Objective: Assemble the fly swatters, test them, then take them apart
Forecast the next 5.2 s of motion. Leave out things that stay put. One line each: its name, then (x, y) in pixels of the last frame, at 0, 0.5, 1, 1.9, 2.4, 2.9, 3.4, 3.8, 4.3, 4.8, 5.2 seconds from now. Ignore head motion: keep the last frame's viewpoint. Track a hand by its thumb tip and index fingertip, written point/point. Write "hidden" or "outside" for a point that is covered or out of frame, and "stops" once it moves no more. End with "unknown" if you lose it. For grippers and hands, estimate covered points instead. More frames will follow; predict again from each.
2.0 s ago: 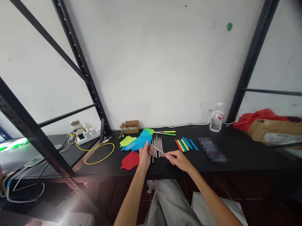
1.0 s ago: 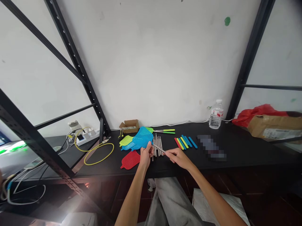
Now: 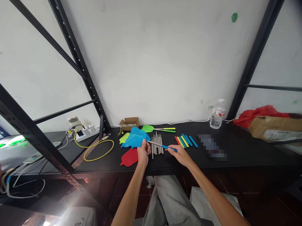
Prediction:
blue fly swatter: (151, 143) (152, 139) (155, 129) (158, 129) stops
metal telescopic rod: (152, 148) (152, 148) (152, 148) (152, 148) (152, 148) (151, 148) (150, 141) (147, 144) (149, 144) stops
blue handle grip: (183, 143) hidden hidden hidden hidden (180, 138) (170, 142) (171, 148) stops
left hand: (145, 139)/(148, 146) (151, 140)/(153, 144) (164, 152)/(162, 146) (147, 144)/(145, 143) (150, 147)/(148, 150) (150, 149)/(149, 150) (151, 143)/(150, 147) (151, 143)/(151, 145) stops
right hand: (168, 148)/(166, 151) (171, 140)/(169, 141) (169, 128)/(169, 129) (182, 143)/(184, 145) (185, 141)/(185, 142) (184, 141)/(185, 141) (173, 144)/(172, 145) (174, 148)/(172, 149) (174, 147)/(172, 147) stops

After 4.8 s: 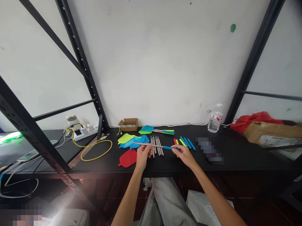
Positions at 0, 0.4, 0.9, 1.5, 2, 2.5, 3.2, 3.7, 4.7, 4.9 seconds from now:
metal telescopic rod: (149, 145) (149, 145) (149, 145) (152, 146) (153, 146) (157, 147) (161, 143) (161, 143) (159, 145) (159, 145)
blue swatter head: (136, 141) (136, 141) (136, 141) (136, 141) (136, 141) (136, 141) (137, 141) (139, 131) (141, 140) (141, 140)
left hand: (152, 144)/(152, 146) (151, 144)/(152, 145) (152, 145)/(154, 145) (156, 147)/(158, 147) (153, 145)/(155, 146) (158, 147)/(159, 149) (132, 148)/(134, 147) (132, 135)/(131, 134) (141, 146)/(142, 148) (141, 146)/(142, 148)
right hand: (173, 149)/(171, 149) (173, 149)/(171, 149) (172, 149)/(170, 150) (171, 150)/(169, 151) (172, 150)/(170, 153) stops

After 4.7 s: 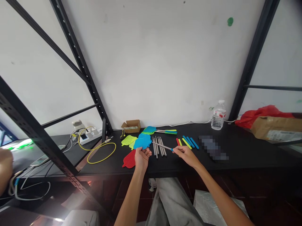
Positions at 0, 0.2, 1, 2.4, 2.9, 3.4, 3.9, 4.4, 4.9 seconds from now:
blue handle grip: (178, 152) (178, 152) (178, 152) (177, 151) (178, 153) (172, 147) stops
blue swatter head: (143, 141) (143, 141) (142, 142) (140, 143) (142, 143) (135, 144) (137, 143) (137, 143) (139, 144)
left hand: (143, 147)/(144, 149) (143, 147)/(144, 149) (143, 148)/(144, 149) (147, 145)/(151, 144) (151, 145)/(155, 144) (145, 144)/(150, 143) (147, 144)/(152, 144) (147, 144)/(154, 144) (150, 145)/(155, 144)

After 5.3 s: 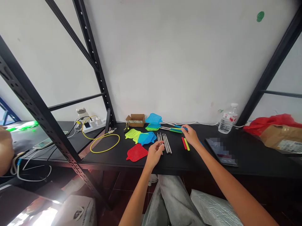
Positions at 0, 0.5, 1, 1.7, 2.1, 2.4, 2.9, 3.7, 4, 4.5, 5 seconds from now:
blue handle grip: (181, 127) (176, 130) stops
blue swatter head: (154, 119) (153, 126) stops
metal telescopic rod: (168, 143) (168, 143) (168, 143) (167, 141) (169, 140) (169, 138) (156, 142) (162, 142) (164, 143) (166, 140) (167, 138)
yellow-green handle grip: (187, 144) (187, 144) (187, 144) (188, 146) (187, 139) (185, 141) (182, 149) (183, 148) (183, 149) (183, 149) (183, 146)
left hand: (163, 144)/(165, 142) (164, 149)/(167, 147) (168, 152)/(168, 151) (173, 148)/(171, 147) (175, 146)/(174, 146) (170, 142)/(169, 148) (167, 142)/(166, 143) (164, 140)/(164, 140) (168, 142)/(167, 143) (166, 143)/(163, 138) (138, 143)/(135, 145)
right hand: (182, 128)/(181, 128) (176, 129)/(176, 130) (188, 138)/(188, 140) (187, 145)/(190, 144) (187, 139)/(188, 141) (184, 142)/(184, 144) (181, 149)/(181, 151) (181, 148)/(181, 150) (181, 149)/(181, 151) (181, 147)/(179, 152) (182, 146)/(180, 151)

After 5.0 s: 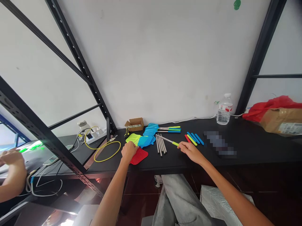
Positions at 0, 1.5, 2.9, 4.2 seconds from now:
yellow-green swatter head: (134, 140) (146, 138) stops
left hand: (138, 147)/(135, 150) (153, 141)/(153, 141) (155, 142)/(154, 143) (157, 143)/(157, 143)

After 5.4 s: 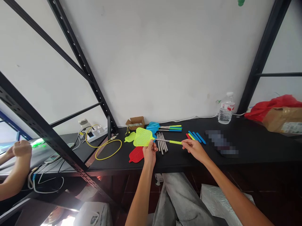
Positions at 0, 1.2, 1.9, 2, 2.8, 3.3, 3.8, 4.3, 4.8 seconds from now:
metal telescopic rod: (162, 140) (162, 127) stops
yellow-green handle grip: (177, 143) (172, 126) (175, 127) stops
yellow-green swatter head: (143, 137) (150, 127) stops
metal telescopic rod: (165, 143) (165, 143) (165, 143) (165, 143) (161, 136) (148, 143) (150, 143) (154, 144) (158, 145)
blue handle grip: (201, 138) (201, 138) (198, 137) (201, 138) (189, 132) (173, 147) (174, 147) (175, 148) (177, 144)
left hand: (153, 140)/(154, 141) (171, 150)/(165, 140) (168, 149)/(165, 144) (168, 149)/(165, 145) (159, 142)/(161, 145) (157, 142)/(159, 143) (160, 143)/(161, 143) (166, 145)/(167, 146) (155, 141)/(158, 144)
right hand: (182, 143)/(180, 144) (171, 127)/(170, 126) (197, 134)/(195, 135) (198, 138)/(198, 138) (192, 135)/(193, 136) (180, 149)/(179, 149) (181, 148)/(181, 148) (180, 149)/(179, 149) (184, 144)/(182, 144)

